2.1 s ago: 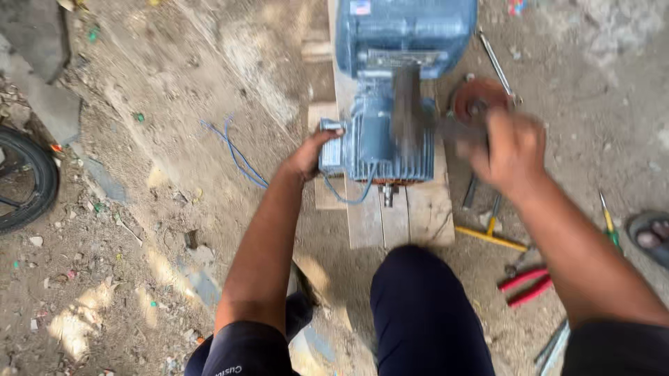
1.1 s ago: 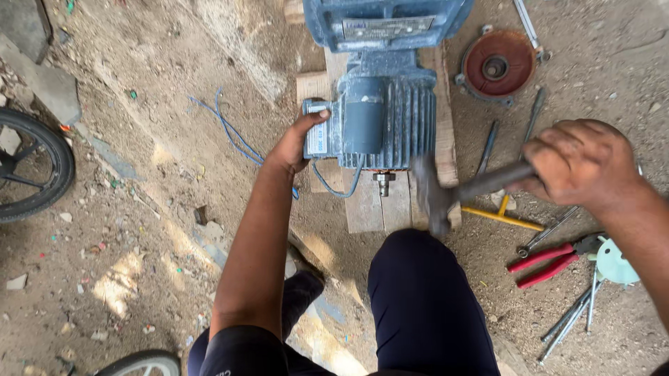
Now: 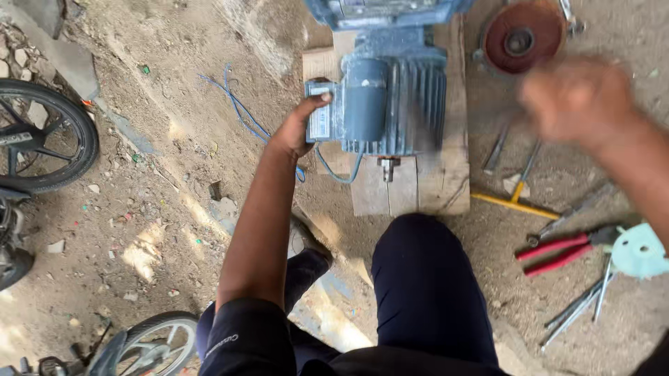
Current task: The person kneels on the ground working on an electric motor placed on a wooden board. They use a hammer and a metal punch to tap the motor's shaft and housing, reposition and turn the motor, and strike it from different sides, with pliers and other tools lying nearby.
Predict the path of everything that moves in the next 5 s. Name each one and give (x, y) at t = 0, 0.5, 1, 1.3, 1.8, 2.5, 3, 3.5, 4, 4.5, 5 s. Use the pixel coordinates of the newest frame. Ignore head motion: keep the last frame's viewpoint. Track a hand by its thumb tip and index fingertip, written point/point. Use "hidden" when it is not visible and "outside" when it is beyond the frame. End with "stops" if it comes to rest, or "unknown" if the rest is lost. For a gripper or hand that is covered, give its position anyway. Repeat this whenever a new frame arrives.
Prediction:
ball-peen hammer: (465, 117) (480, 68) (475, 90) (462, 138) (470, 109) (537, 142) (500, 138) (492, 118) (513, 153) (496, 95) (556, 154)
blue electric motor: (387, 102) (386, 99) (389, 100) (391, 100) (391, 99) (392, 99) (384, 113) (380, 122) (386, 111) (390, 112) (397, 100)
left hand: (329, 93)/(341, 93) (324, 92)/(338, 90) (328, 97)/(339, 89) (325, 95)/(339, 96) (328, 100)/(339, 92) (330, 96)/(339, 88) (322, 107)/(332, 101) (317, 114)/(328, 106) (324, 104)/(333, 100) (328, 106)/(336, 97) (334, 100)/(341, 92)
right hand: (503, 118)/(530, 98) (514, 111)/(541, 98) (497, 121)/(532, 95) (508, 130)/(526, 111) (489, 121)/(524, 99) (540, 167)/(553, 167) (527, 142)/(569, 120) (517, 133)/(551, 109) (509, 124)/(537, 109) (523, 123)/(543, 110) (533, 167)/(540, 156)

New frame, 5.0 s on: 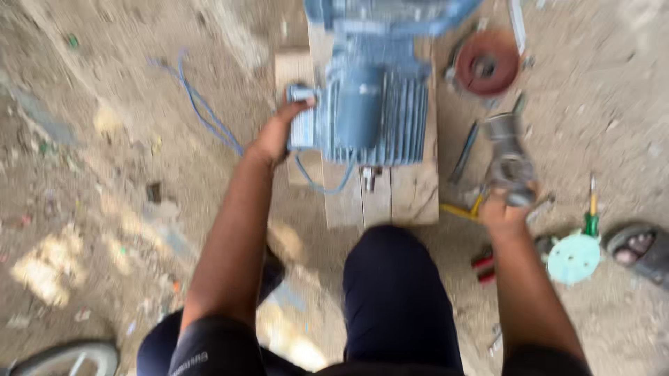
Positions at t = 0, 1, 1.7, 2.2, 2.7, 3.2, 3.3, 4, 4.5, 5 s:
ball-peen hammer: (510, 172) (471, 245) (457, 226) (452, 222) (455, 202) (503, 128) (505, 147) (463, 80) (442, 89) (436, 94)
blue electric motor: (371, 110) (364, 116) (363, 119) (364, 118) (363, 114) (366, 124) (366, 121) (370, 109) (369, 108) (364, 106)
left hand: (310, 102)/(314, 95) (304, 109)/(311, 102) (301, 108)/(310, 107) (303, 112)/(306, 103) (301, 108)/(305, 105) (303, 111)/(310, 105) (303, 111)/(307, 101) (312, 99)/(314, 88) (309, 98)/(315, 87) (306, 94)/(296, 86)
right hand: (492, 183)/(496, 173) (502, 177)/(528, 164) (495, 161)/(510, 164) (482, 149)/(503, 152) (485, 146)/(521, 127) (504, 165)/(493, 174) (506, 174)/(487, 183) (433, 97)/(441, 96) (425, 96)/(420, 89) (421, 98)/(414, 96)

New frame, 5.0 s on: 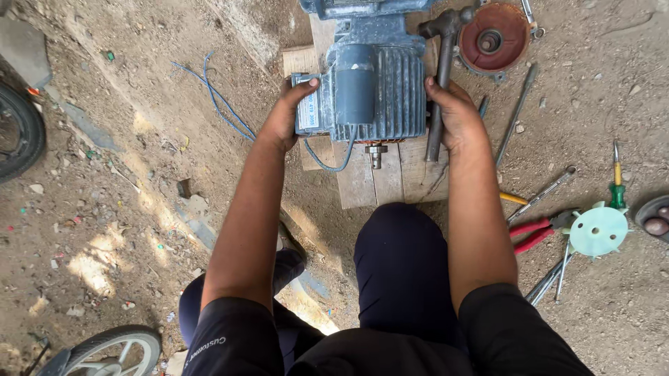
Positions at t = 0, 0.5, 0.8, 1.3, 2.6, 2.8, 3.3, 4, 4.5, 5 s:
ball-peen hammer: (442, 71) (439, 86) (443, 74) (454, 70) (519, 102) (473, 147) (456, 171) (477, 125) (461, 117) (470, 141)
blue electric motor: (372, 89) (371, 79) (371, 76) (385, 77) (387, 80) (358, 80) (354, 80) (374, 80) (366, 84) (367, 89)
left hand: (315, 80)/(307, 75) (319, 63)/(308, 58) (320, 61)/(315, 52) (312, 102)/(299, 88) (328, 84)/(335, 76) (317, 73)/(329, 69) (316, 75)/(333, 68) (322, 67)/(315, 66) (310, 76)/(316, 70) (307, 85)/(308, 76)
right hand: (427, 76)/(420, 75) (422, 55)/(409, 59) (421, 56)/(407, 55) (440, 62)/(428, 61) (501, 136)/(511, 136) (464, 176)/(477, 169) (446, 200)/(451, 194) (491, 159)/(501, 162) (501, 132)/(533, 117) (510, 151)/(548, 126)

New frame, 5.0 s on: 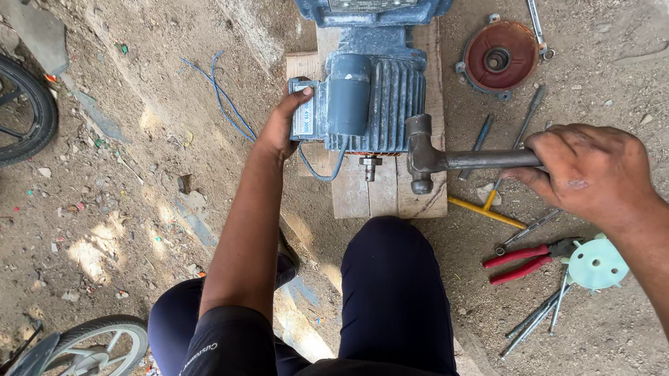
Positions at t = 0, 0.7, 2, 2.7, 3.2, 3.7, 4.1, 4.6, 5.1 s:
ball-peen hammer: (468, 160) (478, 86) (467, 116) (515, 78) (482, 83) (476, 81) (508, 180) (481, 204) (379, 295)
blue electric motor: (369, 99) (366, 103) (376, 106) (374, 111) (371, 112) (371, 108) (392, 104) (401, 111) (405, 130)
left hand: (308, 91)/(312, 82) (305, 94)/(310, 85) (310, 101)/(315, 90) (310, 101)/(313, 87) (307, 103)/(314, 96) (306, 102)/(314, 96) (330, 95)/(326, 84) (362, 102)/(349, 84) (366, 118)/(358, 106)
right hand: (509, 173)/(550, 151) (502, 140)/(550, 127) (482, 146)/(505, 127) (504, 120)/(529, 104) (493, 140)/(516, 121) (489, 154)/(517, 135) (476, 221)/(477, 221) (455, 238)/(458, 241) (357, 325)/(360, 328)

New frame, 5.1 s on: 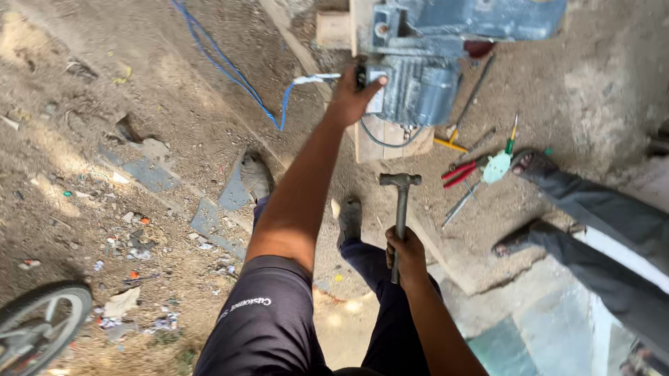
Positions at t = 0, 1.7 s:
ball-peen hammer: (401, 212) (459, 149)
blue electric motor: (413, 89) (321, 78)
green and yellow screwdriver: (512, 134) (526, 131)
left hand: (386, 79)/(362, 58) (290, 49)/(284, 41)
right hand: (389, 233)/(388, 234) (514, 136)/(525, 124)

